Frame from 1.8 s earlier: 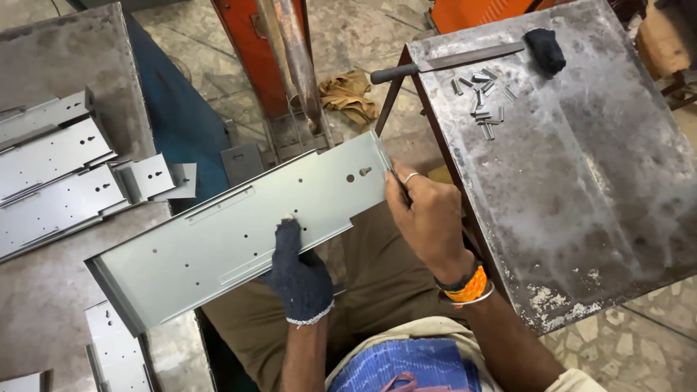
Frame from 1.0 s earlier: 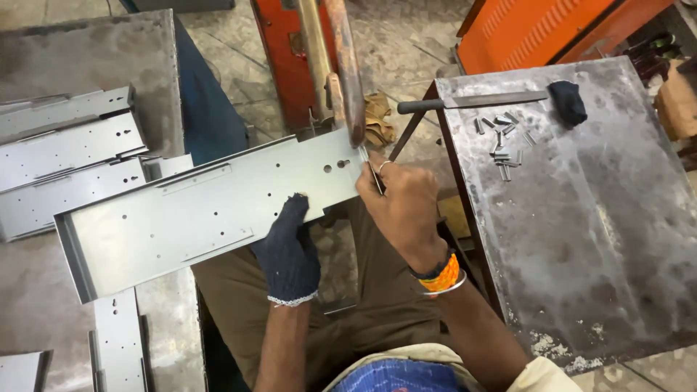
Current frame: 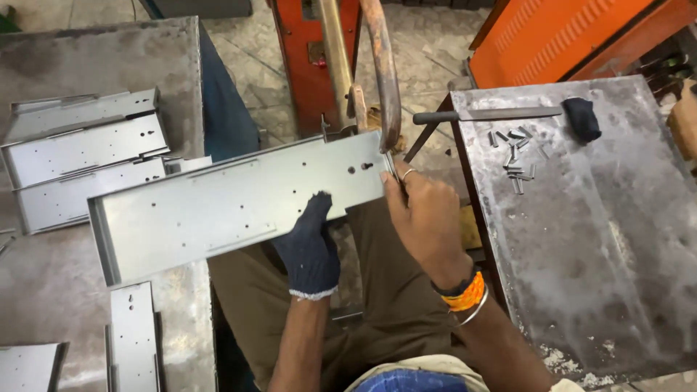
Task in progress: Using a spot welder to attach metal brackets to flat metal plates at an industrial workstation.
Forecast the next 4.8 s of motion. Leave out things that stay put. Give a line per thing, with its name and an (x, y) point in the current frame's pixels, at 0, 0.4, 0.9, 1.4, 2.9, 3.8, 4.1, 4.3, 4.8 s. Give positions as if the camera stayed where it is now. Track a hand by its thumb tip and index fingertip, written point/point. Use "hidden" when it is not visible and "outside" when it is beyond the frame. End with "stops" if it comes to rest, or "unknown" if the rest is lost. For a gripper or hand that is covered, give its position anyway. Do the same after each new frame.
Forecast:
flanged metal plate: (237, 207) (235, 184) (233, 190) (182, 308) outside hidden hidden hidden hidden
flanged metal plate: (85, 191) (85, 191) (85, 191) (85, 191) (54, 214) (381, 189) (459, 162) (467, 148) (466, 151)
flat metal strip tool: (395, 176) (393, 176) (392, 191) (281, 243) (260, 249) (488, 180) (499, 135) (490, 138) (491, 158)
left hand: (314, 223)/(325, 198) (309, 204)/(318, 179) (308, 208)/(315, 190) (234, 279)/(227, 264) (139, 231)/(137, 230) (335, 217)/(340, 210) (378, 210)/(368, 194) (380, 207)/(373, 197) (383, 206)/(377, 197)
right hand: (386, 176)/(393, 161) (386, 183)/(391, 164) (374, 187)/(392, 184) (286, 253)/(303, 251) (269, 258)/(292, 257) (478, 182)/(479, 180) (489, 136)/(497, 137) (487, 137)/(503, 131) (482, 165)/(495, 167)

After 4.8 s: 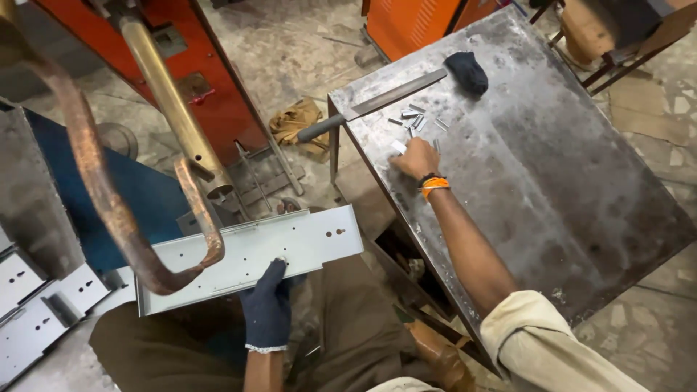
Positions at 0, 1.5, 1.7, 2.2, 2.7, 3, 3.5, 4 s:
flanged metal plate: (248, 259) (178, 342) (172, 348) (187, 339) (130, 377) outside outside outside
flat metal strip tool: (397, 148) (291, 272) (269, 277) (292, 269) (310, 254) (292, 270) (242, 268) (243, 270)
small metal bracket: hidden hidden hidden (277, 263) (291, 235) (267, 248) (219, 246) (224, 251)
left hand: (279, 264)/(273, 253) (268, 290)/(260, 276) (264, 294)/(256, 279) (271, 317)/(270, 284) (243, 336)/(230, 312) (238, 343)/(216, 329) (192, 337)/(173, 318) (190, 338)/(179, 315)
right hand: (391, 159)/(406, 156) (281, 295)/(284, 271) (283, 275)/(281, 269) (294, 277)/(291, 272) (301, 253)/(302, 240) (277, 263)/(279, 251) (223, 266)/(237, 257) (225, 271)/(241, 265)

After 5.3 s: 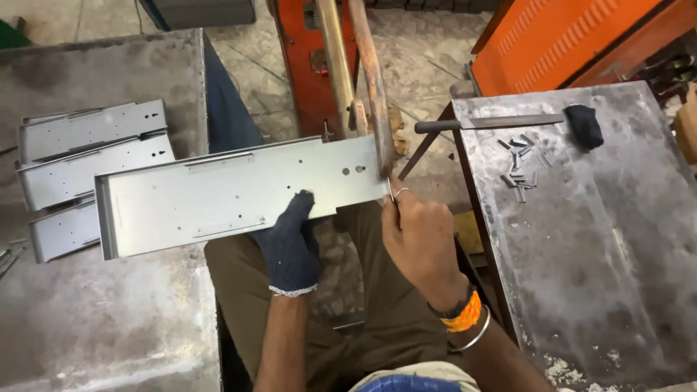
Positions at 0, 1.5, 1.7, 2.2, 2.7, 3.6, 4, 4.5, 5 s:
flanged metal plate: (242, 197) (81, 385) stops
flanged metal plate: (68, 231) (68, 231) (68, 231) (66, 228) (232, 223) (362, 190) (374, 186) (375, 178) (383, 184)
flat metal strip tool: (392, 196) (159, 248) (168, 234) (206, 221) (338, 205) (500, 164) (502, 160) (503, 167) (498, 165)
left hand: (299, 225)/(307, 196) (153, 253)/(150, 250) (158, 232)/(144, 228) (125, 247)/(114, 239) (257, 231)/(258, 220) (381, 205)/(382, 198) (396, 197)/(390, 185) (393, 191)/(394, 184) (400, 196)/(399, 189)
right hand: (383, 199)/(386, 179) (164, 262)/(171, 264) (171, 244)/(179, 248) (209, 235)/(214, 240) (339, 207)/(331, 215) (497, 167)/(505, 162) (497, 164)/(510, 160) (498, 169)/(509, 164) (495, 166)/(505, 168)

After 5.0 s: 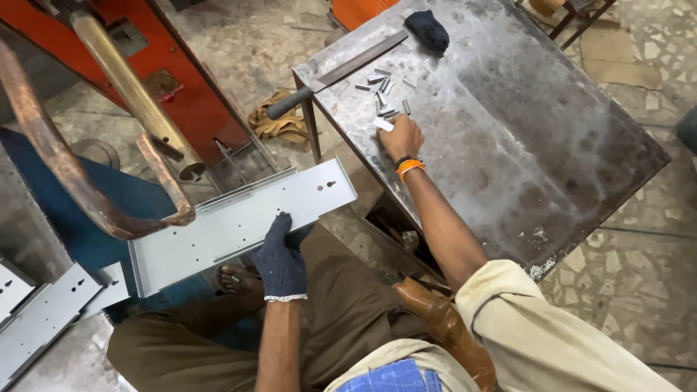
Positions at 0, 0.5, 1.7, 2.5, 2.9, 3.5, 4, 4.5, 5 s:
flanged metal plate: (242, 226) (240, 220) (230, 246) (224, 251) (225, 241) (218, 257) (224, 252) (220, 262) (188, 288)
flat metal strip tool: (383, 124) (395, 133) (308, 234) (286, 230) (274, 221) (279, 229) (267, 231) (291, 238) (317, 209)
small metal bracket: hidden hidden (290, 220) (271, 232) (291, 226) (259, 233) (255, 227) (261, 225) (293, 190)
left hand: (281, 220)/(280, 210) (280, 214)/(280, 204) (282, 231)/(274, 221) (280, 249)/(280, 231) (276, 241)/(276, 229) (267, 241)/(257, 230) (268, 243)/(261, 231) (271, 243)/(264, 233) (258, 284)/(247, 256)
right hand: (380, 127)/(391, 123) (389, 129)/(402, 129) (314, 228)/(303, 221) (282, 239)/(287, 226) (281, 222)/(268, 212) (288, 223)/(289, 220) (273, 229)/(281, 226) (283, 234)/(276, 226) (306, 206)/(306, 187)

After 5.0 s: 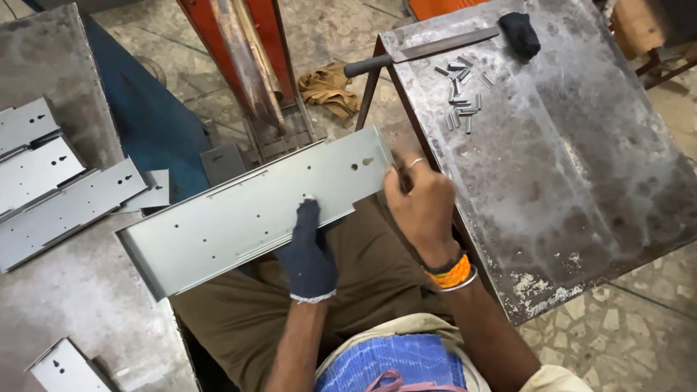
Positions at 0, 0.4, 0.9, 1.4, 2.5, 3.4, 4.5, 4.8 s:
flanged metal plate: (256, 212) (181, 239) (96, 250) (92, 247) (104, 205) outside outside outside
flanged metal plate: (68, 212) (68, 212) (68, 212) (68, 212) (68, 212) (68, 212) (69, 234) (63, 248)
flat metal strip tool: (401, 174) (354, 183) (296, 170) (298, 180) (298, 169) (158, 310) (193, 263) (234, 247)
small metal bracket: (384, 150) (333, 153) (278, 146) (285, 158) (288, 152) hidden hidden hidden
left hand: (311, 232)/(312, 202) (269, 248)/(266, 220) (228, 233)/(225, 210) (228, 243)/(225, 213) (224, 222)/(224, 188) (117, 351)/(118, 348) (84, 239)/(94, 241) (69, 265)/(77, 265)
right hand: (392, 168)/(397, 151) (342, 170)/(344, 153) (282, 166)/(291, 166) (285, 177)/(301, 182) (285, 171)/(291, 164) (177, 312)/(195, 306) (205, 269)/(204, 267) (241, 253)/(242, 252)

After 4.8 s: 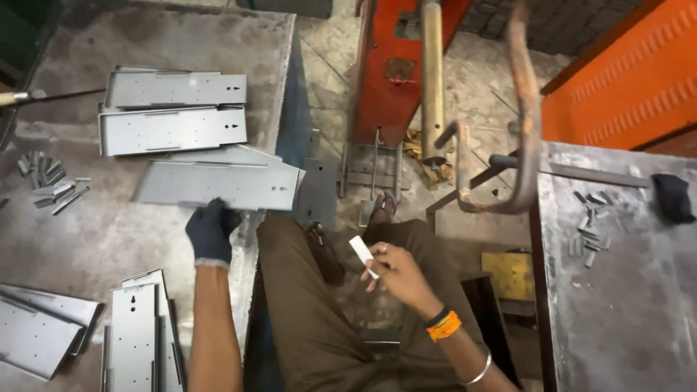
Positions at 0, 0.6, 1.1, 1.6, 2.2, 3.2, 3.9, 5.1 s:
flanged metal plate: (220, 185) (449, 240) (516, 248) (489, 239) (470, 244) (457, 267) (460, 266) (388, 227)
flat metal strip tool: (363, 254) (543, 258) (595, 230) (604, 231) (525, 247) (504, 270) (580, 277) (525, 231)
small metal bracket: hidden hidden hidden (581, 223) (499, 256) (492, 260) (575, 244) (523, 208)
left hand: (220, 202)/(223, 204) (408, 245)/(411, 237) (441, 268)/(452, 256) (440, 250)/(446, 239) (469, 264)/(462, 250) (448, 277)/(459, 259) (431, 285)/(445, 260) (416, 245)/(435, 225)
right hand: (368, 263)/(366, 262) (540, 266)/(542, 256) (588, 230)/(601, 233) (583, 228)/(581, 226) (510, 264)/(513, 239) (507, 285)/(507, 267) (576, 262)/(583, 251) (519, 221)/(521, 210)

